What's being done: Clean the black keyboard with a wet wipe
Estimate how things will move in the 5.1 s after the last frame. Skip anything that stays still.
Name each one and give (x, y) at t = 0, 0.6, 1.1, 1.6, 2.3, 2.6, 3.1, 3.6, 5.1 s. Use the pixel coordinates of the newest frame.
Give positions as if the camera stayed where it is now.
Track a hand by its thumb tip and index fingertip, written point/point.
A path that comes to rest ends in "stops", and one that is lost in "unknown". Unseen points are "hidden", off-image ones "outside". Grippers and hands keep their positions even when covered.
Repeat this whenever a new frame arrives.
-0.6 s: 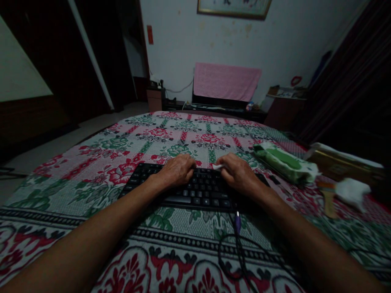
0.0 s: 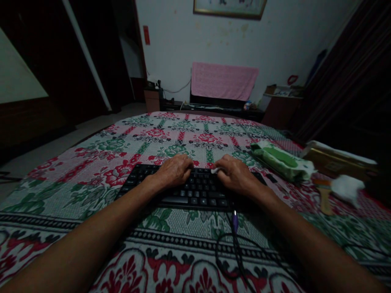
small white wet wipe: (215, 170) (219, 165) (216, 165) (211, 163) (212, 176) (210, 173) (208, 175) (215, 171) (214, 177)

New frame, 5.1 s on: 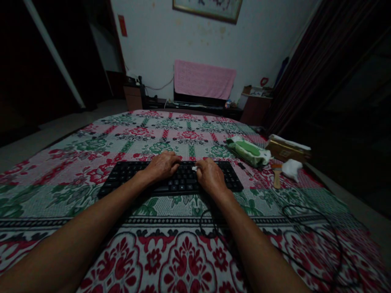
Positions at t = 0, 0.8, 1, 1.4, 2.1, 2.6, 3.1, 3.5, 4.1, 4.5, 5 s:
small white wet wipe: (195, 168) (183, 163) (182, 161) (196, 158) (195, 166) (192, 165) (196, 166) (195, 165) (199, 164) (199, 166) (197, 168)
right hand: (200, 168)/(196, 165) (190, 165)/(185, 161) (189, 162)/(184, 158) (201, 158)/(197, 156) (199, 166)/(195, 163) (198, 167)/(192, 168) (201, 166)/(196, 167) (201, 167)/(195, 166) (205, 166)/(199, 166) (205, 167)/(198, 165) (201, 168)/(196, 167)

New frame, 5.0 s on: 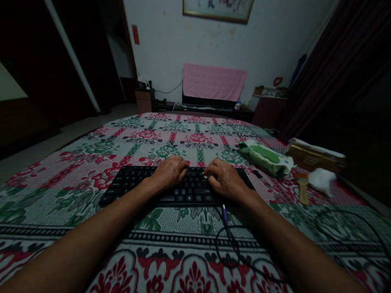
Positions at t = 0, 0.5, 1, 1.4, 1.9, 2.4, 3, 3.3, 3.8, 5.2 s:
small white wet wipe: (206, 175) (198, 175) (204, 174) (208, 172) (208, 174) (212, 168) (215, 171) (213, 170) (212, 174) (215, 173)
right hand: (211, 175)/(204, 175) (203, 174)/(202, 175) (209, 173)/(206, 174) (213, 171)/(210, 172) (213, 172)/(209, 173) (217, 167)/(212, 167) (218, 172)/(213, 170) (218, 171)/(213, 169) (218, 174)/(213, 173) (220, 173)/(214, 172)

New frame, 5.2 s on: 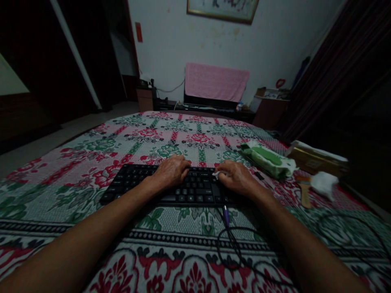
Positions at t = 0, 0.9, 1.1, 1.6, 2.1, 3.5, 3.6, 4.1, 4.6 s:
small white wet wipe: (217, 174) (222, 170) (220, 170) (219, 173) (219, 172) (226, 165) (226, 165) (219, 168) (214, 171)
right hand: (222, 174)/(216, 173) (224, 170)/(221, 171) (223, 170)/(218, 170) (224, 173)/(217, 172) (224, 173)/(217, 172) (230, 165)/(225, 164) (230, 164)/(225, 163) (225, 167)/(218, 167) (222, 174)/(215, 173)

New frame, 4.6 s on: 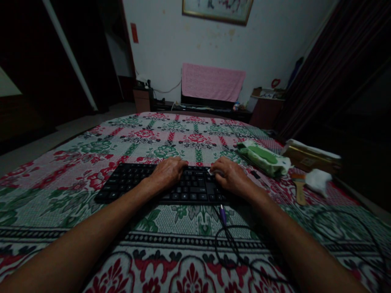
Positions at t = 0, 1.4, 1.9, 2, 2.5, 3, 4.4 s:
left hand: (183, 168)/(187, 167) (183, 168)/(187, 167) (184, 167)/(188, 166) (188, 167)/(190, 166) (197, 171)/(198, 169) (196, 171)/(198, 169) (210, 161)/(209, 164)
right hand: (218, 174)/(212, 172) (217, 175)/(211, 174) (225, 169)/(217, 166) (223, 171)/(215, 168) (222, 174)/(216, 173) (222, 175)/(217, 175) (215, 158)/(208, 161)

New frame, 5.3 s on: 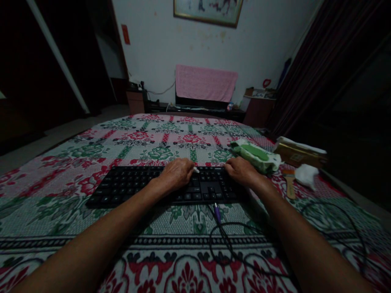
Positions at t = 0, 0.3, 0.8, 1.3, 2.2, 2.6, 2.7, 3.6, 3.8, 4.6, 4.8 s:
black keyboard: (170, 185) (165, 184) (147, 185) stops
small white wet wipe: (195, 169) (189, 169) (174, 168) (190, 173) (190, 173) (191, 171) (192, 172) (196, 174) (195, 173) (199, 174) (198, 171)
left hand: (194, 170)/(190, 173) (187, 169)/(185, 172) (169, 166)/(169, 170) (188, 172)/(188, 171) (186, 171)/(187, 172) (188, 169)/(191, 168) (189, 170)/(190, 171) (194, 173)/(191, 176) (194, 172)/(190, 175) (197, 172)/(193, 176) (196, 169)/(194, 172)
right hand: (226, 164)/(227, 169) (224, 165)/(223, 170) (215, 167)/(210, 166) (208, 186)/(205, 166) (212, 166)/(205, 166) (214, 165)/(209, 169) stops

